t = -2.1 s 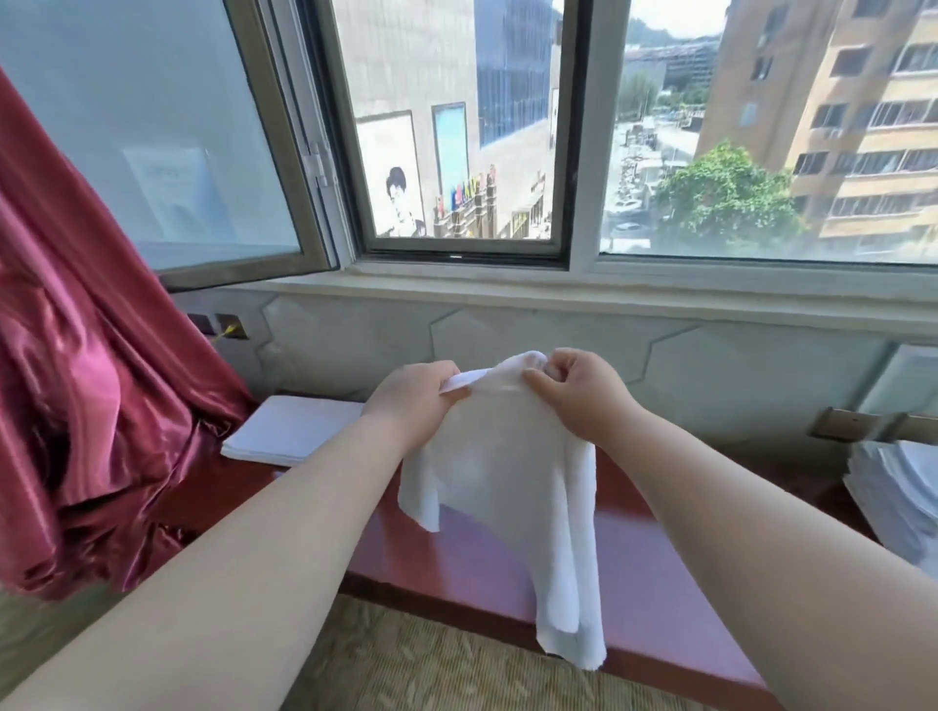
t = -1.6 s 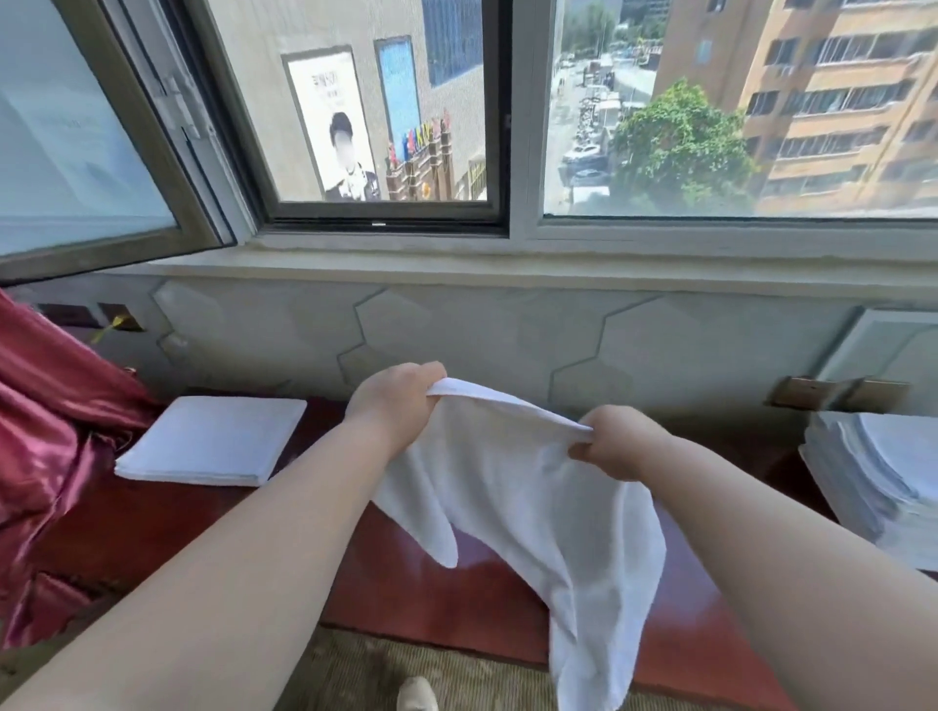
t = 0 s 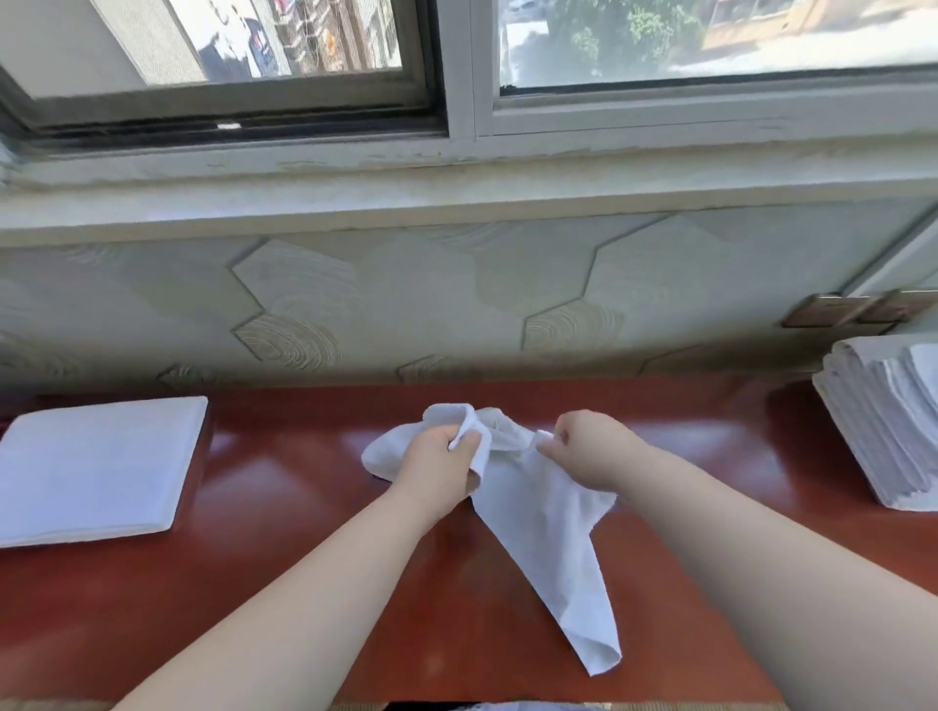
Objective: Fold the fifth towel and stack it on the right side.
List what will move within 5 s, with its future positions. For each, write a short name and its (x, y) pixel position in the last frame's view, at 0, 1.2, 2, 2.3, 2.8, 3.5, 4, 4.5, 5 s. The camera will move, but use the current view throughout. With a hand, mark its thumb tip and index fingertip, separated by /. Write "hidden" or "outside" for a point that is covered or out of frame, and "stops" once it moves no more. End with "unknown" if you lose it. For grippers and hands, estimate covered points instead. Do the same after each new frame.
white towel: (531, 506) (493, 475) (459, 517) (462, 521) (448, 516) (447, 512) (466, 404) (493, 334) (497, 333)
left hand: (472, 441)/(468, 461) (381, 485)/(397, 494) (421, 410)/(440, 430) (429, 428)/(439, 441) (352, 514)/(361, 518) (328, 525)/(324, 525) (309, 341)/(311, 334) (341, 276)/(351, 284) (367, 245)/(377, 249)
right hand: (550, 441)/(573, 456) (434, 528)/(457, 548) (430, 420)/(437, 418) (431, 432)/(459, 435) (557, 498)/(546, 495) (582, 438)/(574, 428) (622, 292)/(599, 290) (676, 253)/(646, 264) (661, 244)/(638, 242)

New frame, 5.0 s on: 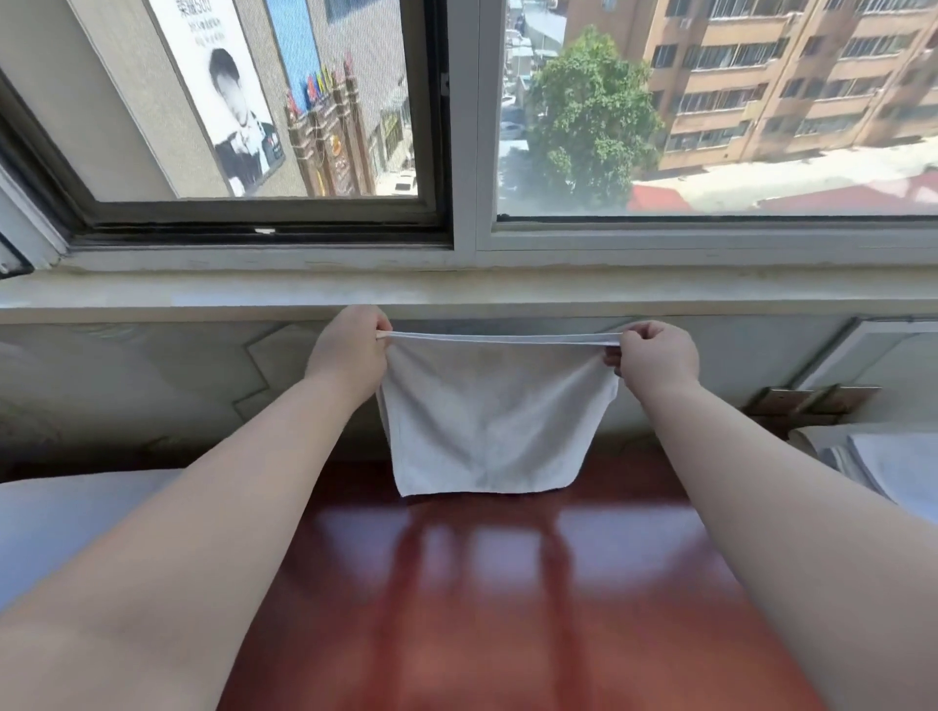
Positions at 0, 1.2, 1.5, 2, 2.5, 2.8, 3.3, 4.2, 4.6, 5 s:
white towel: (491, 413) (510, 552) (506, 596) (505, 602) stops
left hand: (380, 333)/(388, 337) (393, 691)/(409, 679) outside (470, 679)/(453, 612) (491, 592)/(469, 539) (488, 587)/(470, 533) (486, 589)/(469, 533) (449, 525)/(437, 487) (434, 511)/(430, 486) (415, 503)/(411, 495)
right hand: (632, 342)/(613, 340) (649, 663)/(642, 659) outside (573, 660)/(566, 613) (534, 619)/(538, 567) (523, 552)/(518, 512) (505, 552)/(502, 504) (509, 554)/(514, 499) (512, 540)/(513, 498) (567, 500)/(589, 486)

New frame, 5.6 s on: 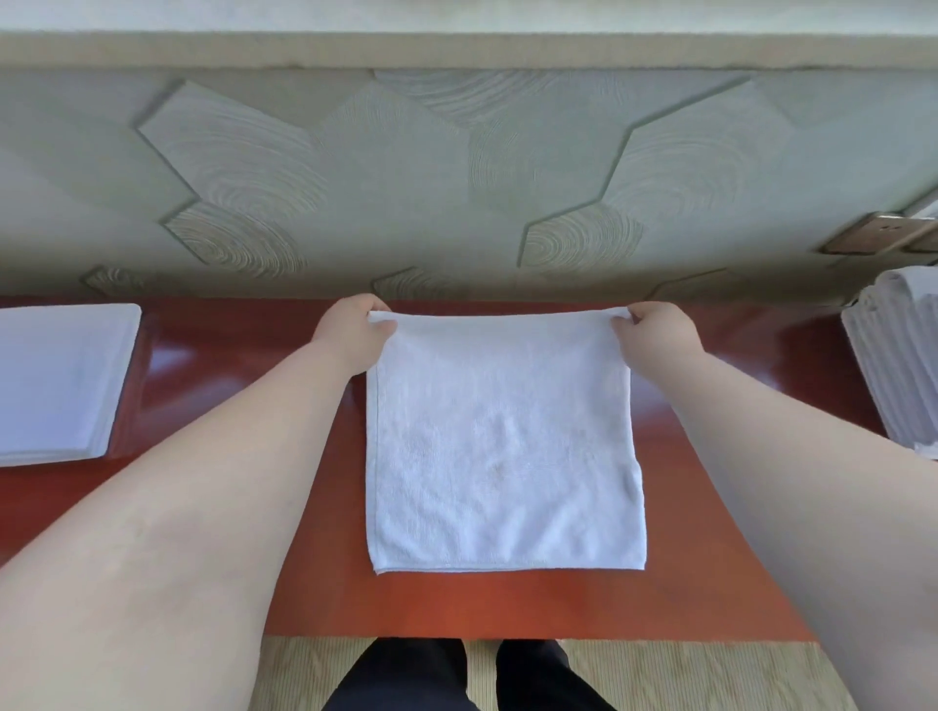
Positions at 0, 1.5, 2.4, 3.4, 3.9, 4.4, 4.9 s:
white towel: (503, 437) (505, 444) (503, 451) (534, 427) (828, 353) outside outside
left hand: (390, 322)/(388, 321) (360, 528)/(367, 496) (456, 435)/(445, 385) (415, 378)/(411, 387) (695, 317)/(697, 319) outside outside
right hand: (628, 323)/(637, 339) (627, 517)/(627, 515) (537, 442)/(550, 392) (651, 403)/(648, 406) outside outside outside

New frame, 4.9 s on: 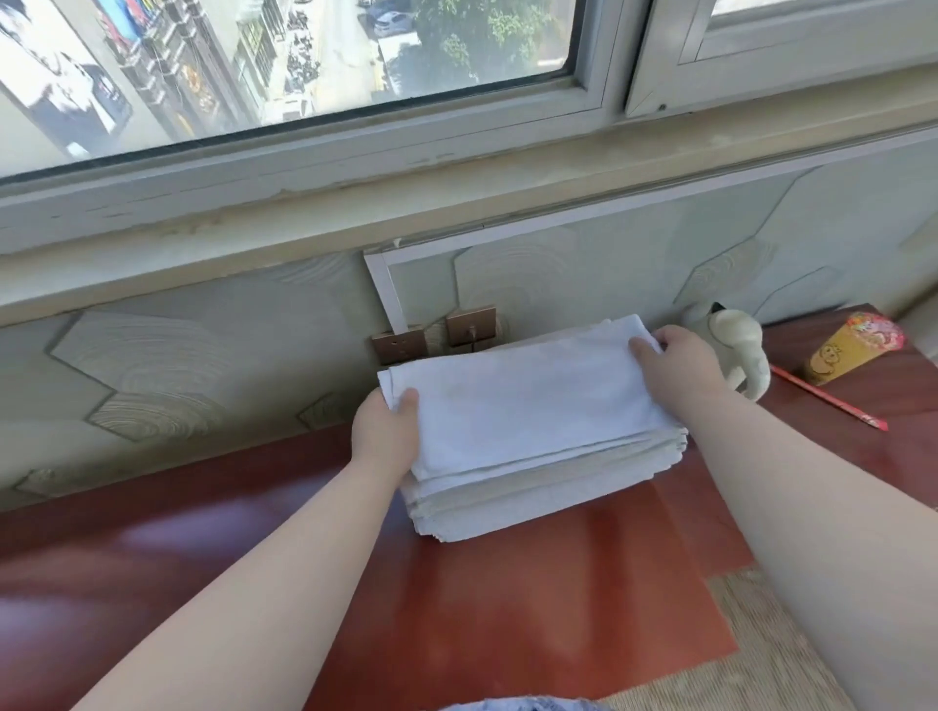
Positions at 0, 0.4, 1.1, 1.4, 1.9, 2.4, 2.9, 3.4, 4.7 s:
white towel: (528, 399) (529, 407) (529, 418) (526, 417) (500, 426) (339, 487) outside outside outside
stack of folded white towels: (545, 487) (545, 487) (541, 495) (536, 502) (511, 513) (356, 588) outside outside outside
left hand: (407, 394)/(418, 406) (460, 426)/(439, 385) (433, 438)/(449, 452) (431, 438)/(450, 460) (398, 453)/(419, 462) (206, 541)/(224, 511) outside outside outside
right hand: (636, 341)/(647, 361) (596, 379)/(613, 342) (627, 400)/(613, 417) (625, 410)/(612, 430) (594, 427)/(593, 423) (443, 477)/(459, 445) (40, 638)/(100, 567) outside outside

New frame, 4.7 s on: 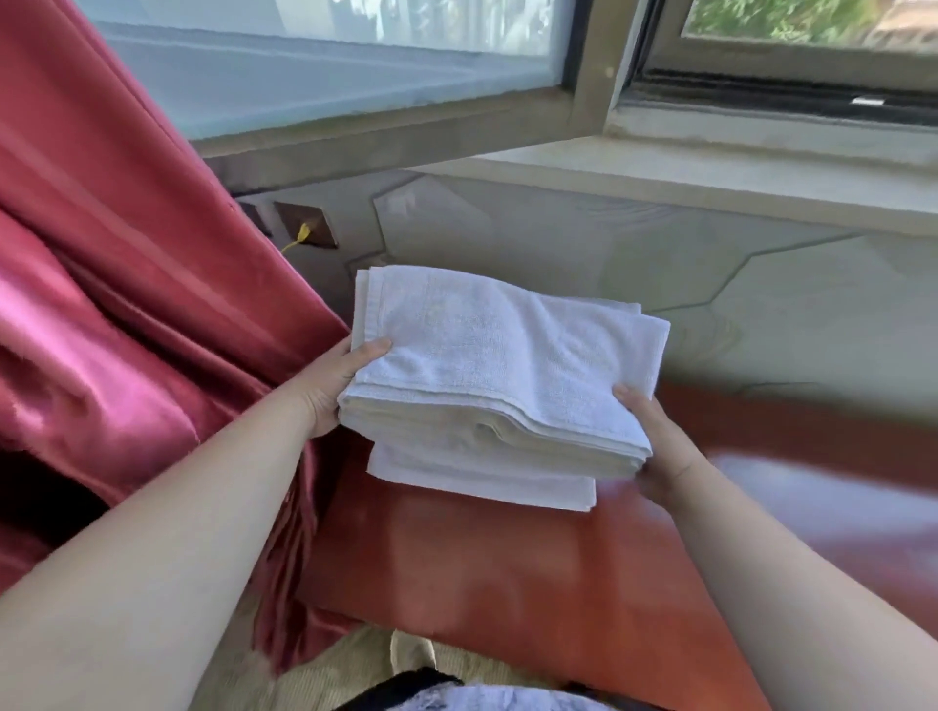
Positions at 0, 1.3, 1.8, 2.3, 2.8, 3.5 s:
white towel: (506, 356) (494, 380) stops
stack of folded white towels: (491, 440) (484, 460) stops
left hand: (399, 343)/(407, 341) (456, 376)/(458, 319) (464, 460)/(482, 377) (402, 428)/(432, 381) (462, 385)/(449, 325) (481, 370)/(454, 313)
right hand: (613, 389)/(606, 380) (521, 372)/(544, 319) (501, 428)/(513, 364) (550, 476)/(559, 388) (525, 393)/(562, 345) (554, 376)/(587, 336)

